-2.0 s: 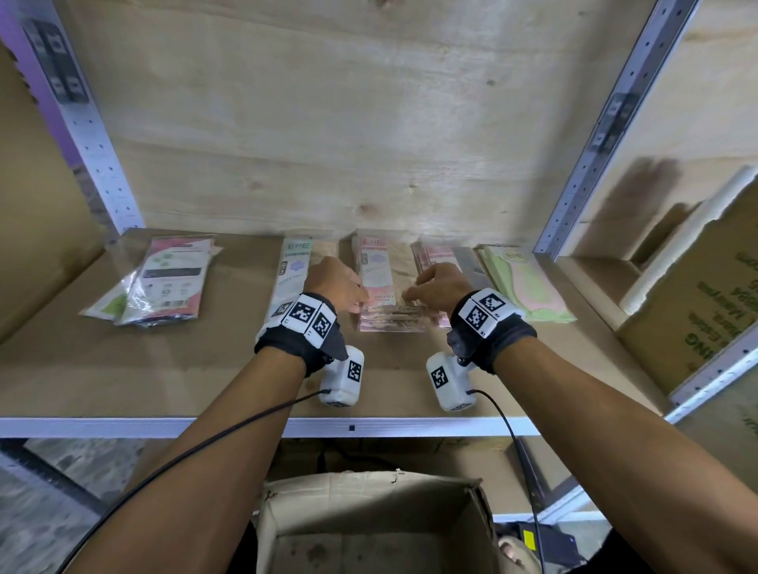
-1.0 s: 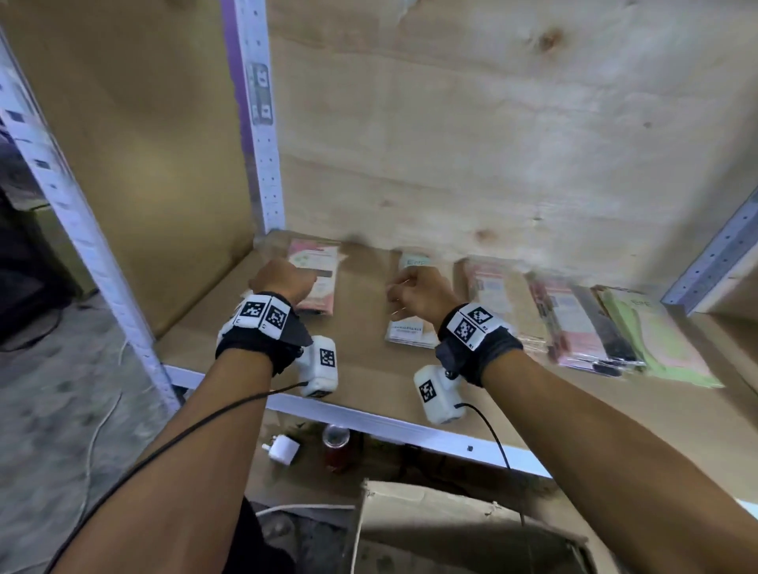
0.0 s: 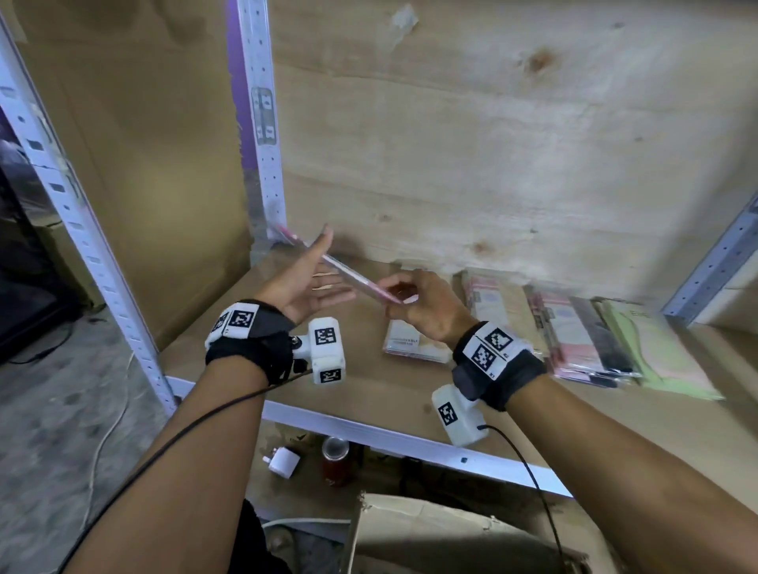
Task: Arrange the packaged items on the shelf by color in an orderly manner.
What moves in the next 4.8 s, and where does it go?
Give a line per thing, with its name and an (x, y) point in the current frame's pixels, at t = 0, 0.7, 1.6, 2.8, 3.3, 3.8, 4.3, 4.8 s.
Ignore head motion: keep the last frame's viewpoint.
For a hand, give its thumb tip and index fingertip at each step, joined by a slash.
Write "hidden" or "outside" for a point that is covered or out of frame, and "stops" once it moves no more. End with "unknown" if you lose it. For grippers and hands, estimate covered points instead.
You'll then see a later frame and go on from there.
pink and black sock packet: (341, 269) (449, 322) (476, 341) (596, 329) (585, 329) stops
light green ENE sock packet: (284, 295) (284, 295) (284, 295) (284, 295) (284, 295) (284, 295) (304, 289) (336, 298)
left hand: (339, 230)/(338, 260) (397, 255)/(390, 251) (418, 263)/(424, 287) (571, 329)/(552, 317) (566, 312)/(540, 303) (371, 262)/(370, 268) (281, 290)/(271, 298) (292, 317)/(297, 316)
right hand: (386, 313)/(376, 292) (498, 337)/(489, 329) (537, 351)/(523, 332) (612, 345)/(618, 352) (626, 335)/(635, 339) (502, 292)/(498, 296) (331, 295)/(330, 295) (355, 294)/(349, 285)

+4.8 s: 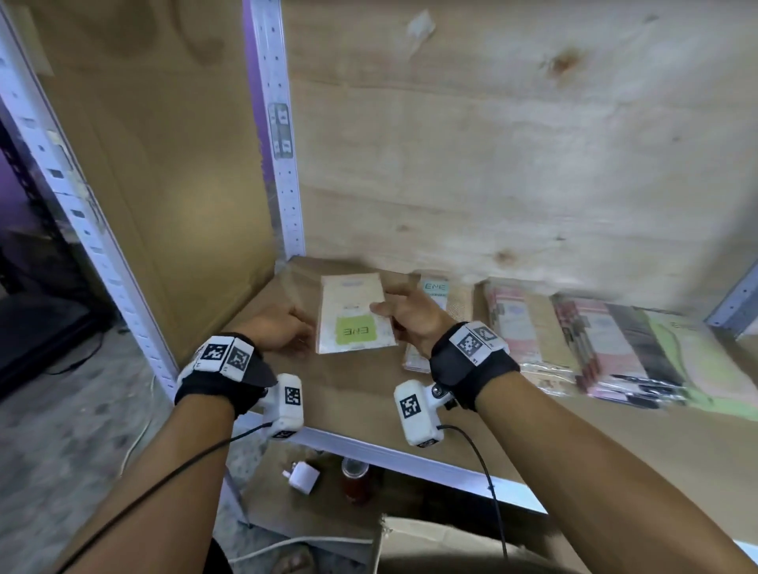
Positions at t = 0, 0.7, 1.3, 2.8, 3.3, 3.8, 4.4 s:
light green ENE sock packet: (354, 312) (573, 268) (591, 388) outside outside outside outside
left hand: (310, 333)/(314, 331) (542, 302)/(498, 309) (539, 298)/(523, 290) (748, 346)/(719, 317) (723, 348)/(698, 339) (704, 357)/(684, 349) (654, 273)/(615, 276)
right hand: (373, 310)/(367, 300) (623, 283)/(601, 292) (596, 354)/(614, 378) outside outside (745, 393)/(749, 364) (728, 335)/(716, 316)

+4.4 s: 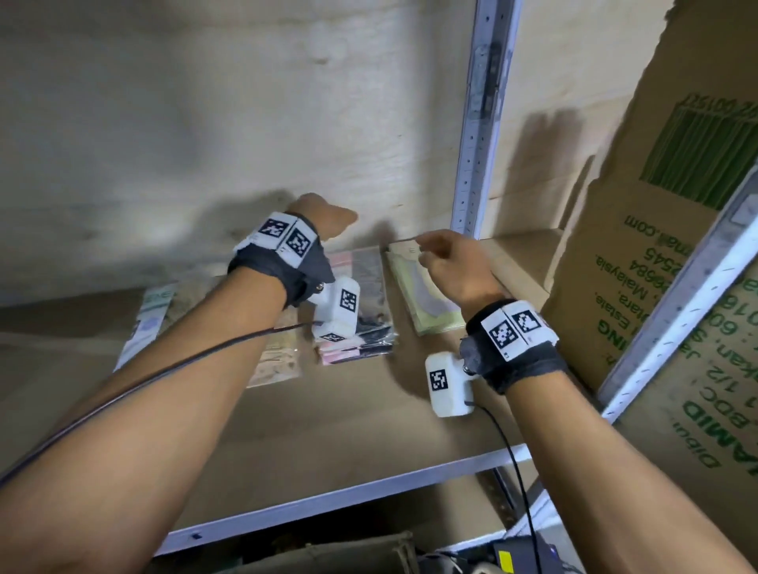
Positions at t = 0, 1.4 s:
left hand: (355, 214)/(333, 226) (339, 236)/(334, 246)
right hand: (423, 257)/(415, 241) (356, 276)/(365, 276)

